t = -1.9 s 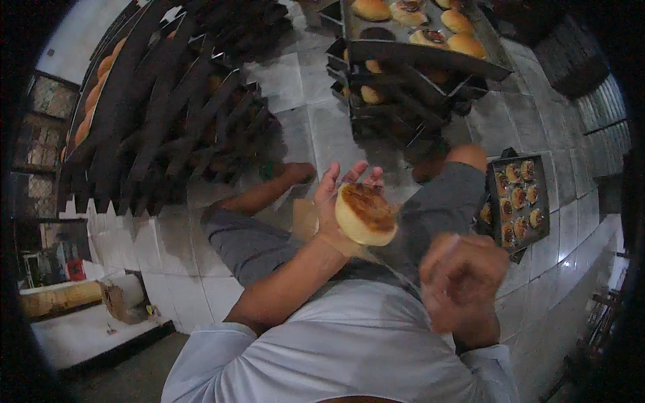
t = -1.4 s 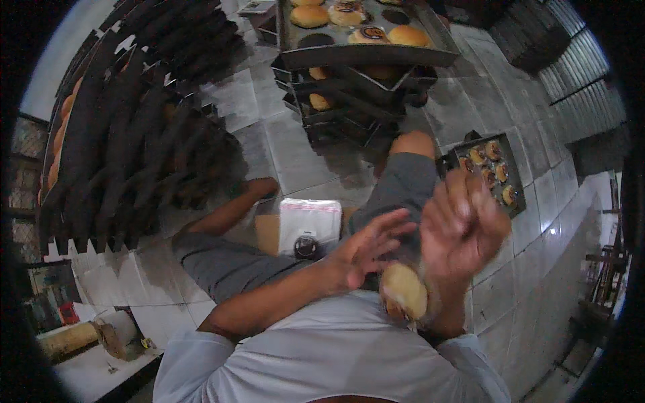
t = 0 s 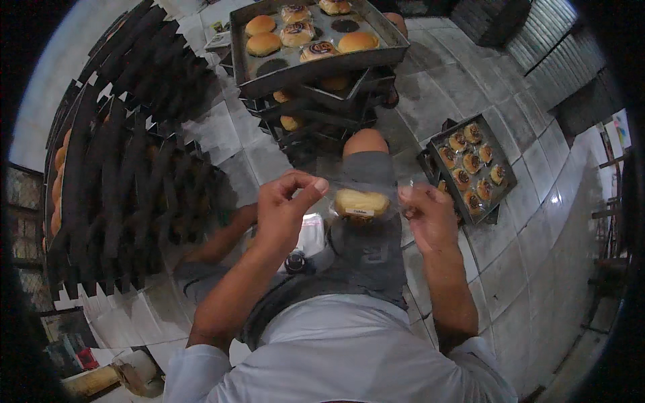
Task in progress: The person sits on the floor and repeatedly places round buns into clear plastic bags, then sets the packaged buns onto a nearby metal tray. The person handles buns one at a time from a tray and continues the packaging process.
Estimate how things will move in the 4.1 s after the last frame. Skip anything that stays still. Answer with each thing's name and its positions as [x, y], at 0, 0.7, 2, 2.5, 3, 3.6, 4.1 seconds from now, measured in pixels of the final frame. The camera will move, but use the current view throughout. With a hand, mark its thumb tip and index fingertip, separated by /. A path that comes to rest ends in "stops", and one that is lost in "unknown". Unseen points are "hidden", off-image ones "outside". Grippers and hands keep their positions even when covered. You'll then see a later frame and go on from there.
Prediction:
round golden bun: [361, 204] [361, 244] [264, 57] stops
clear printed plastic bag: [361, 199] [361, 242] [264, 56] stops
round golden bun: [358, 42] [358, 42] [358, 42] [361, 38] [262, 215] [274, 197] [234, 215]
clear printed plastic bag: hidden hidden [217, 199] [211, 237] [236, 184] [213, 195] [198, 192]
left hand: [321, 188]/[321, 191] [339, 257]/[332, 251] [236, 198]/[242, 193] [200, 238]/[209, 235] [219, 189]/[245, 191] [260, 219]/[250, 196] [209, 233]/[231, 204]
right hand: [405, 194]/[409, 200] [384, 238]/[391, 221] [283, 166]/[291, 166] [352, 30]/[363, 26] [254, 230]/[262, 194] [265, 203]/[264, 181] [244, 244]/[234, 206]

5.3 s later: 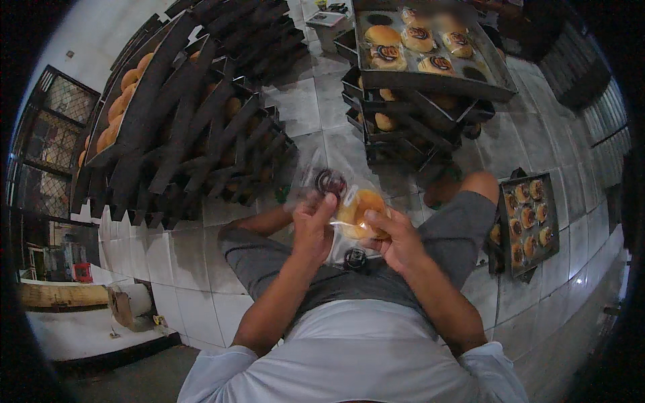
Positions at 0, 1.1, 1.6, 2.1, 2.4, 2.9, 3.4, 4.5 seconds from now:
round golden bun: [362, 214] [384, 167] [410, 194] [389, 173] [414, 177] [359, 200] [343, 220] [345, 235]
clear printed plastic bag: [333, 191] [310, 173] [321, 173] [306, 173] [316, 168] [300, 173] [297, 190] [347, 238]
left hand: [325, 196]/[327, 193] [302, 180]/[319, 175] [301, 182]/[323, 178] [307, 187]/[324, 179] [294, 179]/[317, 169] [312, 189]/[312, 185] [285, 216]/[313, 204] [330, 235]/[340, 249]
right hand: [377, 210]/[367, 202] [384, 181]/[387, 165] [408, 211]/[417, 191] [399, 178]/[395, 171] [418, 188]/[419, 174] [361, 209]/[364, 193] [342, 244]/[349, 206] [366, 229]/[373, 228]

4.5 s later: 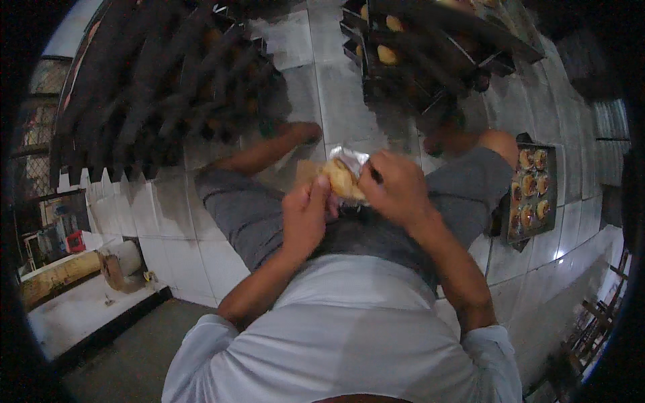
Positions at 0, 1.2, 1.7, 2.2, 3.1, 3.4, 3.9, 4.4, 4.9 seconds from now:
round golden bun: [343, 180] [395, 154] [377, 142] [369, 138] [392, 140] [382, 139] [373, 137] [361, 138] [421, 199]
clear printed plastic bag: [343, 182] [392, 162] [375, 155] [365, 145] [390, 157] [380, 149] [374, 148] [364, 149] [428, 189]
left hand: [323, 179]/[334, 196] [358, 133]/[420, 153] [319, 126]/[393, 131] [281, 130]/[378, 113] [335, 103]/[425, 96] [358, 120]/[404, 102] [356, 109]/[393, 113] [349, 107]/[381, 115] [422, 180]/[417, 179]
right hand: [366, 173]/[376, 173] [413, 205]/[440, 130] [396, 161]/[413, 110] [337, 221]/[346, 206] [412, 263]/[437, 226] [363, 236]/[371, 230] [377, 233]/[382, 224] [374, 313]/[372, 289] [476, 207]/[473, 198]

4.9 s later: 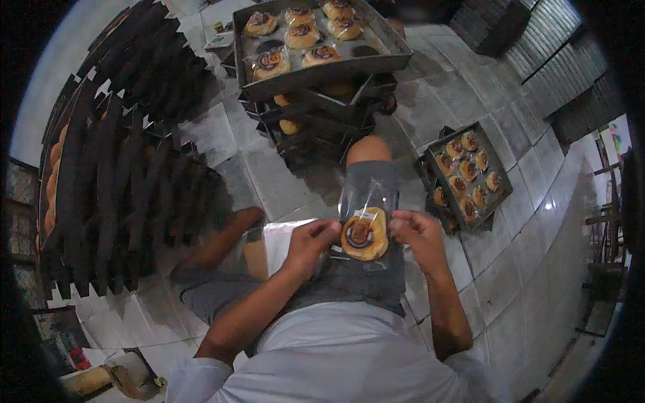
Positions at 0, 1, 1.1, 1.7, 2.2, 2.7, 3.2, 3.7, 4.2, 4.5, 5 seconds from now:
round golden bun: [365, 235] [363, 228] [362, 249] [334, 184] [513, 199] stops
clear printed plastic bag: [366, 224] [362, 228] [362, 249] [334, 184] [513, 198] stops
metal baking tray of buns: [314, 42] [314, 42] [314, 42] [314, 42] [314, 42] [335, 50] [486, 139] [480, 174] [486, 168] stops
clear printed plastic bag: hidden hidden hidden hidden hidden hidden hidden hidden hidden [291, 239] [193, 204]
left hand: [338, 223]/[338, 223] [323, 231]/[322, 232] [328, 263]/[328, 263] [305, 237]/[301, 226] [291, 268]/[289, 252] [284, 265]/[284, 249] [282, 251]/[279, 241] [271, 253]/[272, 250] [272, 256]/[272, 251] [276, 263]/[277, 260] [193, 228]/[199, 225]
right hand: [392, 224]/[391, 217] [396, 236]/[402, 240] [391, 263]/[396, 266] [345, 188]/[348, 172] [300, 77]/[286, 123] [356, 94]/[346, 104] [466, 187]/[458, 183] [459, 197]/[450, 202] [464, 189]/[462, 192] [296, 263]/[295, 251] [368, 162]/[374, 163]

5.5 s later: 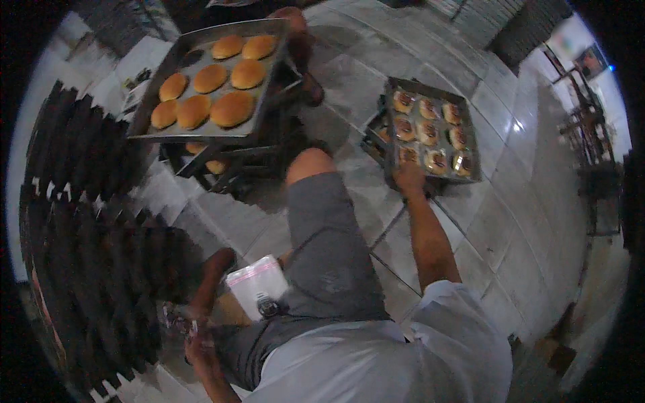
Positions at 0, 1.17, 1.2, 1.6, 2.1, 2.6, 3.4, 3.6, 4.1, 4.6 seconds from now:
round golden bun: [232, 109] [204, 311] [198, 321] [203, 281] [204, 320] [199, 312] [237, 286] [231, 294] [240, 288] [227, 269]
clear printed plastic bag: [182, 324] [201, 275] [203, 272] [182, 277] [192, 283] [195, 289] [246, 284] [239, 294] [243, 281] [240, 269]
left hand: [190, 334]/[192, 331] [178, 292]/[198, 287] [179, 291]/[200, 283] [188, 302]/[191, 287] [174, 336]/[179, 309] [168, 338]/[171, 298] [230, 309]/[238, 301] [197, 317]/[225, 295] [184, 310]/[216, 269] [187, 290]/[209, 257]
right hand: [393, 169]/[403, 171] [214, 318]/[202, 268] [212, 329]/[195, 284] [209, 291]/[206, 257] [231, 338]/[204, 310] [225, 328]/[201, 304] [234, 274]/[237, 271] [230, 315]/[228, 307] [251, 350]/[242, 342] [257, 382]/[254, 374]

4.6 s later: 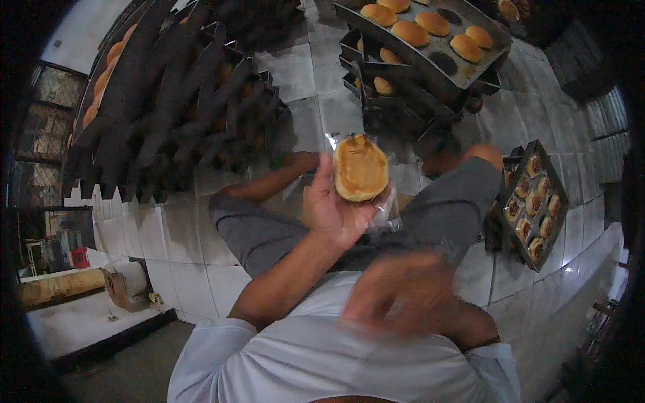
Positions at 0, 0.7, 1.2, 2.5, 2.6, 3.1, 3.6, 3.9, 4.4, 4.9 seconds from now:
round golden bun: [361, 169] [406, 204] [435, 219] [422, 212] [429, 160] [446, 61] stops
clear printed plastic bag: [363, 179] [406, 206] [438, 212] [423, 212] [426, 158] [446, 59] stops
round golden bun: [466, 47] [466, 47] [466, 47] [466, 47] [466, 47] [466, 47] [466, 47] [478, 53] [476, 54] [376, 190]
clear printed plastic bag: hidden hidden hidden hidden hidden hidden [307, 142] [292, 173] [308, 169] [330, 145]
left hand: [317, 156]/[360, 146] [369, 165]/[425, 175] [436, 184]/[432, 184] [400, 226]/[403, 213] [380, 214]/[383, 200] [344, 233]/[349, 218] [325, 159]/[331, 156] [281, 181]/[280, 195] [292, 158]/[302, 164] [316, 142]/[331, 151]
right hand: [349, 290]/[354, 279] [423, 280]/[427, 218] [465, 205]/[461, 202] [422, 223]/[436, 201] [433, 177]/[445, 144] [386, 168]/[390, 155] [373, 160]/[374, 159] [477, 37]/[483, 36] [478, 50]/[466, 49] [364, 203]/[391, 171]

